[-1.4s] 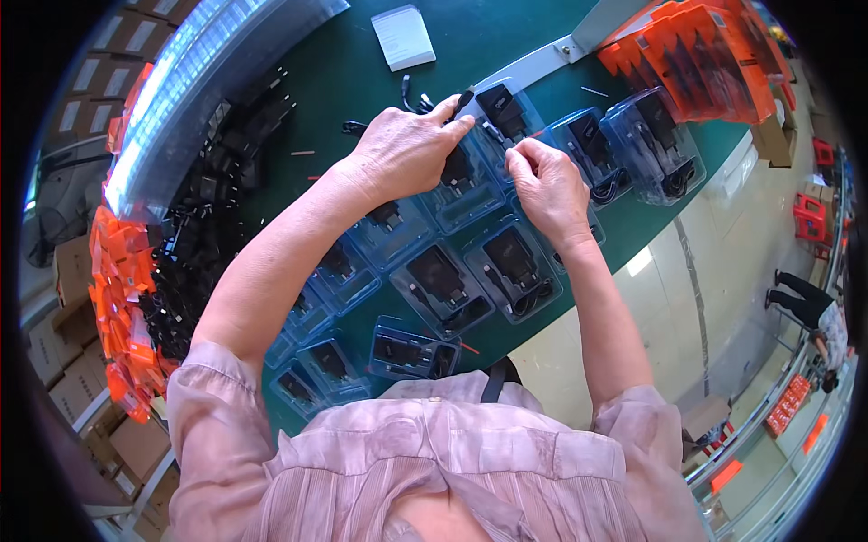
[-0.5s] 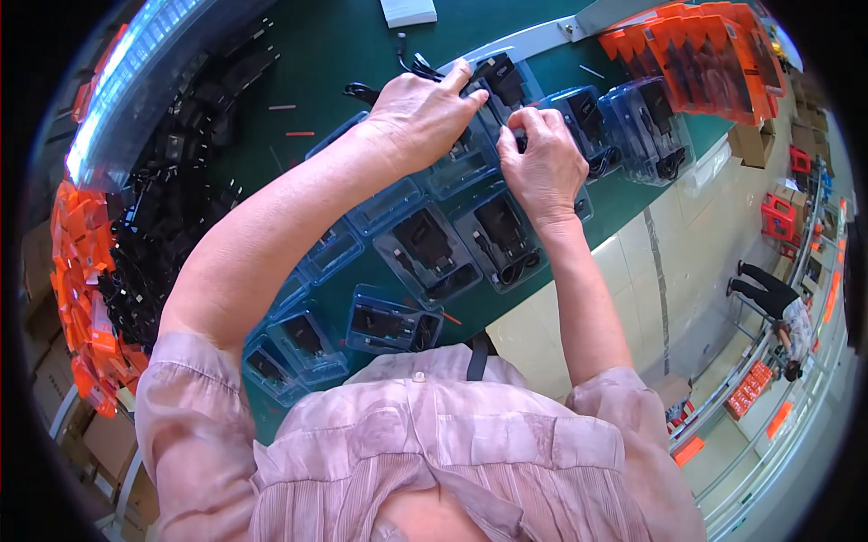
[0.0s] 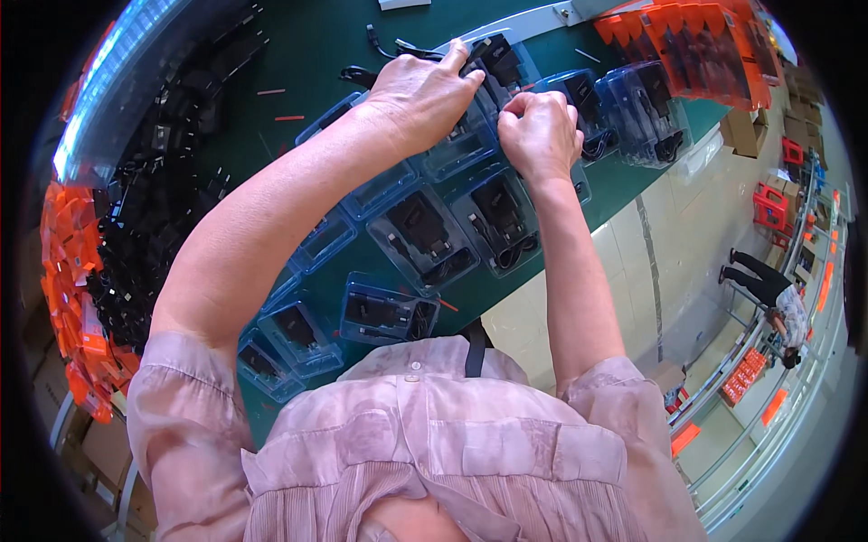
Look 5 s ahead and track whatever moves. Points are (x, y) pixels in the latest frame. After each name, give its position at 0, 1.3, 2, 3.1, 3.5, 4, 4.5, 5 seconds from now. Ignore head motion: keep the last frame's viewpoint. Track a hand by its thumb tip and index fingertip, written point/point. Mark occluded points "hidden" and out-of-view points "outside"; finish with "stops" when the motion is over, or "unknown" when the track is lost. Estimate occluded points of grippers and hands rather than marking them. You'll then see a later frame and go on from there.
black coiled USB cable: (507, 114) (538, 111) (516, 107) (507, 109) (508, 107) (513, 102) (519, 114) (520, 106)
left hand: (431, 97)/(475, 74) (448, 101)/(469, 69) (488, 110)/(476, 84) (497, 109)/(473, 81) (493, 103)/(477, 82) (444, 83)/(473, 66) (478, 41)/(497, 15) (422, 268)/(433, 264)
right hand: (514, 112)/(512, 112) (550, 94)/(552, 95) (548, 71)/(566, 74) (526, 91)/(543, 87) (520, 97)/(540, 87) (509, 117)/(508, 112) (512, 100)/(522, 93) (438, 227)/(410, 227)

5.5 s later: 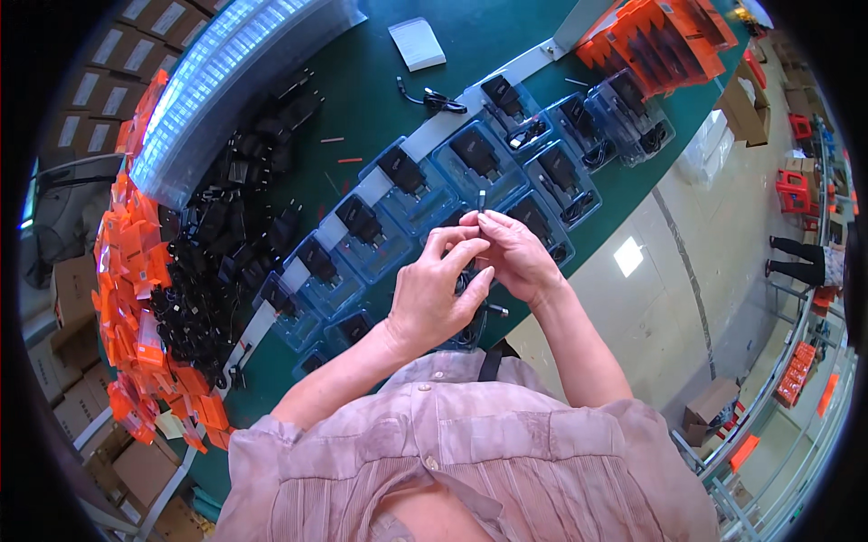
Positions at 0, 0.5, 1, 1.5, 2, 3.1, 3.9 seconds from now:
black coiled USB cable: (475, 278) (468, 240) (488, 195) (486, 195) (484, 192) (496, 200) (505, 214)
black coiled USB cable: hidden hidden (413, 208) (359, 187) (367, 181) (377, 178) (382, 176)
left hand: (482, 272)/(483, 247) (455, 201)/(457, 204) (420, 174)/(429, 157) (406, 198)/(446, 169) (414, 196)/(451, 167) (424, 201)/(450, 163) (437, 197)/(446, 170)
right hand: (482, 215)/(465, 221) (472, 226)/(460, 233) (483, 196)/(487, 200) (477, 192)/(483, 196) (476, 191)/(481, 188) (488, 198)/(493, 195) (505, 239)/(515, 204)

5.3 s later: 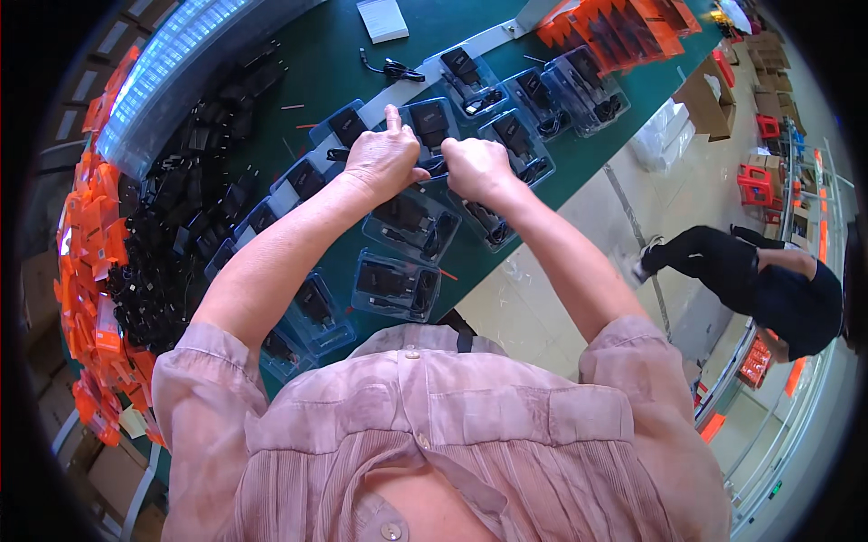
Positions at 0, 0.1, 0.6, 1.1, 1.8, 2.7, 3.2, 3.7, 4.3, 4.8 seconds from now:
black coiled USB cable: (437, 167) (441, 168) (446, 164) (448, 164) (448, 153) (459, 148) stops
black coiled USB cable: (342, 154) (344, 157) (347, 159) (357, 159) (352, 149) (360, 144) (350, 151) (394, 235) (413, 286) (437, 228)
clear blister tray with charger and cable: (486, 217) (486, 217) (486, 217) (486, 217) (486, 217) (486, 217) (487, 201) (528, 141) stops
left hand: (422, 178)/(399, 131) (422, 181)/(402, 134) (431, 171)/(407, 133) (431, 169)/(414, 130) (442, 173)/(409, 116) (454, 161)/(408, 113) (456, 146)/(406, 118) (350, 154)/(399, 169) (372, 281)/(384, 275) (395, 250)/(396, 228)
right hand: (454, 165)/(456, 161) (457, 165)/(456, 165) (460, 165)/(470, 162) (467, 165)/(464, 159) (467, 139)/(472, 140) (492, 162)/(508, 157) (488, 254)/(497, 241) (533, 171)/(550, 155) (432, 283)/(432, 284) (447, 217)/(445, 232)

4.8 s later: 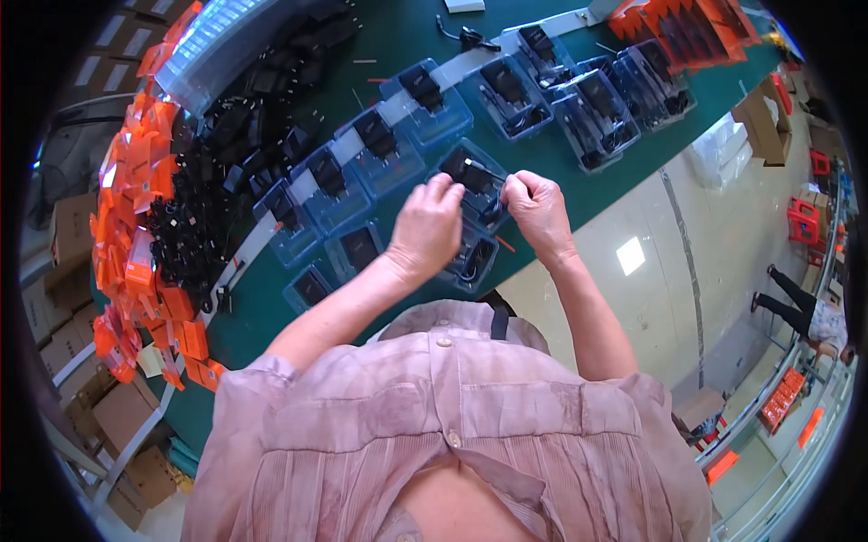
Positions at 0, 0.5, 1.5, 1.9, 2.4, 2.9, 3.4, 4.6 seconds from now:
black coiled USB cable: (499, 194) (513, 168) (447, 128) (452, 135) stops
left hand: (454, 210)/(457, 188) (441, 124)/(454, 129) (392, 109)/(404, 80) (400, 109)/(406, 89) (399, 141)/(427, 114) (406, 141)/(432, 115) (398, 137)/(423, 106) (390, 150)/(423, 110)
right hand: (510, 183)/(506, 199) (510, 145)/(503, 166) (443, 130)/(448, 135) (452, 132)/(459, 138) (453, 136)/(459, 145) (453, 140)/(464, 145) (453, 140)/(463, 144) (463, 135)/(468, 144)

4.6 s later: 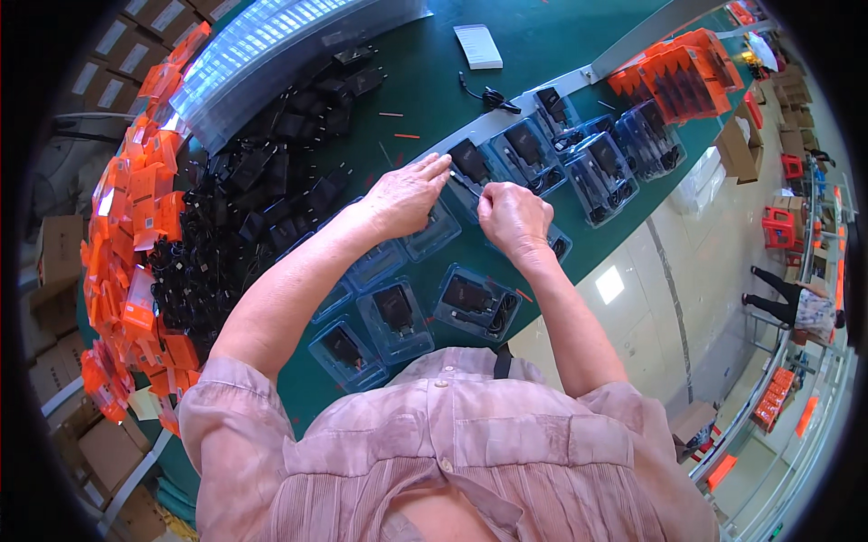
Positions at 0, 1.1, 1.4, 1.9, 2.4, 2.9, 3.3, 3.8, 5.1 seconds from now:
black coiled USB cable: (481, 198) (484, 205) (478, 193) (506, 213) (496, 188) (494, 195) (485, 203) (494, 197) (493, 193)
left hand: (416, 208)/(447, 170) (427, 206)/(450, 171) (430, 214)/(463, 176) (439, 219)/(460, 182) (471, 229)/(457, 178) (468, 215)/(454, 171) stops
right hand: (489, 198)/(491, 205) (486, 202)/(490, 203) (482, 198)/(489, 192) (502, 211)/(506, 201) (495, 183)/(514, 172) (511, 192)/(515, 190) (501, 195)/(508, 178) (517, 195)/(518, 194) (489, 223)/(494, 192)

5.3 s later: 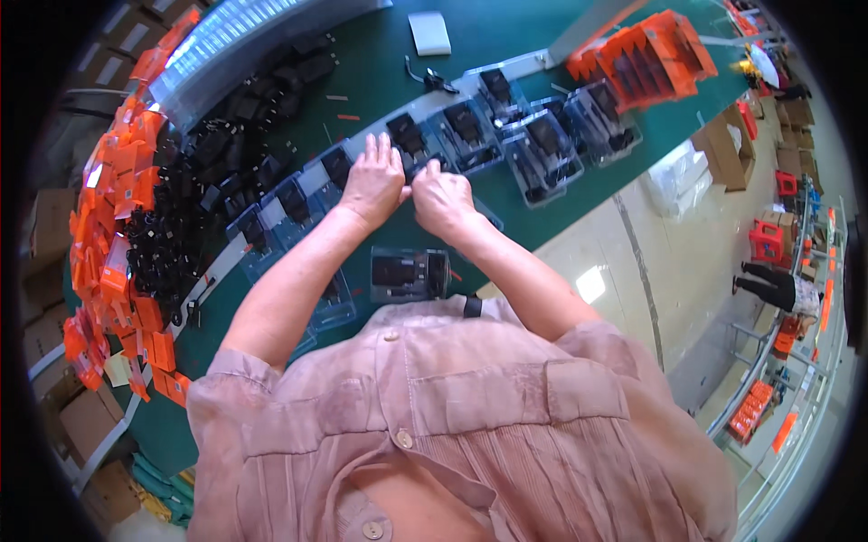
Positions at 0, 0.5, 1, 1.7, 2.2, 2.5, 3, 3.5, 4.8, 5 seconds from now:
black coiled USB cable: (437, 83) (432, 76) (381, 330) (369, 314) (360, 246) (349, 206) (348, 201) (356, 208) (364, 212) (372, 209)
left hand: (405, 194)/(391, 150) (403, 193)/(392, 152) (374, 306)/(384, 312) (342, 280)/(346, 284) (296, 206)/(306, 197) (340, 230)/(310, 168) (344, 220)/(321, 174) (336, 210)/(344, 189) stops
right hand: (426, 198)/(430, 179) (437, 84)/(437, 78) (390, 335)/(383, 322) (360, 298)/(363, 307) (354, 220)/(349, 229) (349, 198)/(350, 206) (354, 201)/(359, 205) (358, 202)/(368, 202) (363, 213)/(369, 204) (371, 208)/(379, 206)

